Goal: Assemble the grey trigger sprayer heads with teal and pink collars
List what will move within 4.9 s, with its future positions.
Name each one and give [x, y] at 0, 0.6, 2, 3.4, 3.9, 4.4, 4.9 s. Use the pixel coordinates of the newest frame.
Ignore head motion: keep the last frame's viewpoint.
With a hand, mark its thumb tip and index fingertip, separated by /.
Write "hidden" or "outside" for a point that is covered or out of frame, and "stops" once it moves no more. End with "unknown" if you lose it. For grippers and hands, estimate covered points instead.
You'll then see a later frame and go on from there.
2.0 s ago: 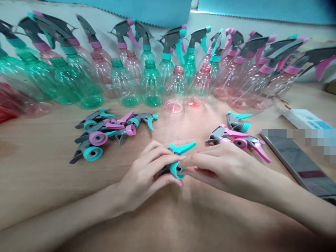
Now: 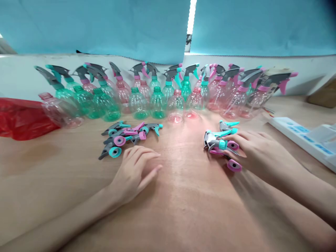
grey sprayer head with teal collar: [217, 142] [196, 139] stops
grey sprayer head with pink collar: [120, 139] [120, 140] [163, 154] [163, 151] [163, 151] [165, 154] [166, 157]
left hand: [157, 165]/[158, 158] [112, 143]/[122, 137] [164, 156]/[167, 150] [163, 157]/[167, 155] [162, 155]/[167, 151] [164, 156]/[169, 149] [166, 159]/[168, 152]
right hand: [227, 150]/[226, 145] [181, 162]/[185, 156] [169, 154]/[170, 154] [172, 161]/[169, 156] [171, 159]/[170, 155] [172, 154]/[175, 157] [182, 158]/[177, 162]

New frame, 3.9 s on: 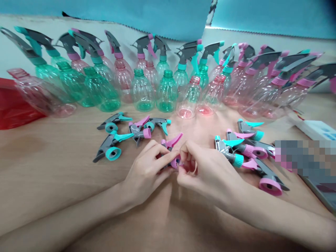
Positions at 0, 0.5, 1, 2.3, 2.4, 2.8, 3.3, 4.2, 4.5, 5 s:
grey sprayer head with pink collar: [173, 155] [175, 159] [175, 162] [179, 163] stops
left hand: [173, 163]/[180, 158] [176, 164]/[182, 155] [177, 168]/[181, 159] [181, 170]/[184, 158] [181, 170]/[184, 157] [180, 170]/[185, 155] [181, 170]/[184, 154] [182, 172]/[184, 156] stops
right hand: [186, 169]/[186, 165] [186, 163]/[189, 167] [199, 168]/[193, 174] [192, 166]/[198, 172] [193, 165]/[197, 170] [195, 166]/[198, 172] [197, 167]/[198, 175] [193, 166]/[190, 173] [200, 167]/[197, 177] [198, 168]/[191, 175]

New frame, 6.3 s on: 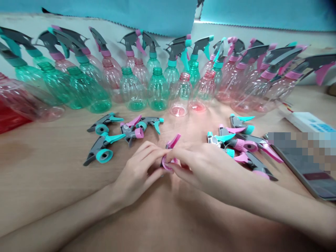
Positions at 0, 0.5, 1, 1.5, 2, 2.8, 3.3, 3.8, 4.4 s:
grey sprayer head with pink collar: [167, 160] [182, 146] [250, 140] hidden hidden [222, 133] stops
grey sprayer head with teal collar: [150, 122] [150, 122] [150, 122] [150, 122] [151, 123] [175, 167] [170, 171] [168, 170] [168, 170]
left hand: [168, 164]/[173, 157] [179, 152]/[184, 138] [221, 144]/[233, 139] [186, 144]/[191, 141] [147, 131]/[142, 122] [174, 161]/[173, 144] [173, 165]/[175, 161] [168, 164]/[172, 158] [168, 164]/[171, 158]
right hand: [173, 164]/[174, 166] [223, 122]/[218, 126] [236, 116]/[229, 115] [208, 139]/[204, 130] [199, 152]/[191, 145] [186, 191]/[183, 178] [205, 172]/[194, 159] [215, 141]/[210, 137] [217, 129]/[218, 130]

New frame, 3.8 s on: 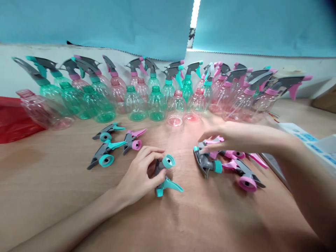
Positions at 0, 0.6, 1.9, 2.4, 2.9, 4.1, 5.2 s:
grey sprayer head with teal collar: [163, 175] [163, 175] [173, 184] [172, 180] [176, 184] [174, 176] [176, 179]
left hand: [162, 169]/[166, 163] [163, 169]/[165, 163] [168, 182]/[173, 174] [169, 181]/[172, 174] [177, 195]/[178, 171] [173, 181]/[175, 168] [175, 182]/[176, 167]
right hand: [203, 148]/[201, 145] [207, 138]/[210, 138] [175, 183]/[177, 168] [179, 182]/[179, 171] [182, 191]/[185, 173] [185, 176]/[190, 171] [203, 157]/[201, 162]

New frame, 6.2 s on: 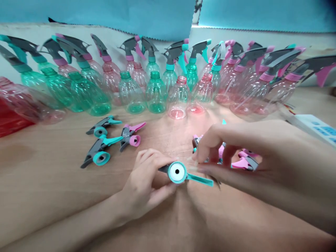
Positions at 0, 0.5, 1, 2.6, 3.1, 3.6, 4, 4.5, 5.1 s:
grey sprayer head with teal collar: [177, 173] [176, 172] [176, 174] [179, 181] [179, 178] [180, 180] [178, 182] [176, 179] [179, 180]
left hand: [177, 178]/[177, 167] [179, 177]/[178, 167] [177, 177]/[174, 174] [178, 190]/[177, 177] [181, 189]/[185, 165] [180, 189]/[182, 173] [178, 184]/[174, 184] [178, 183]/[175, 181] [177, 182]/[178, 182]
right hand: [204, 164]/[204, 169] [197, 169]/[196, 178] unknown

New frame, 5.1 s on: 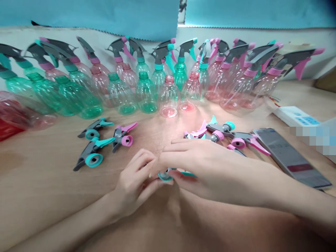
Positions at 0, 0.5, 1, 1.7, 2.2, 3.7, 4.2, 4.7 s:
grey sprayer head with teal collar: [166, 175] [168, 139] [216, 144] stops
grey sprayer head with pink collar: [122, 137] [122, 137] [122, 137] [122, 137] [122, 147] [140, 174] [137, 172] [135, 170]
left hand: [165, 178]/[166, 177] [174, 143]/[166, 132] [240, 157]/[230, 147] [165, 159]/[173, 153] [137, 152]/[140, 142] [160, 177]/[159, 172] [159, 173]/[157, 168] [158, 171]/[156, 164]
right hand: [174, 173]/[158, 178] [216, 129]/[206, 126] [240, 107]/[228, 105] [193, 139]/[189, 131] [175, 158]/[169, 154] [175, 179]/[170, 179] [173, 173]/[166, 178] [162, 171]/[152, 166]

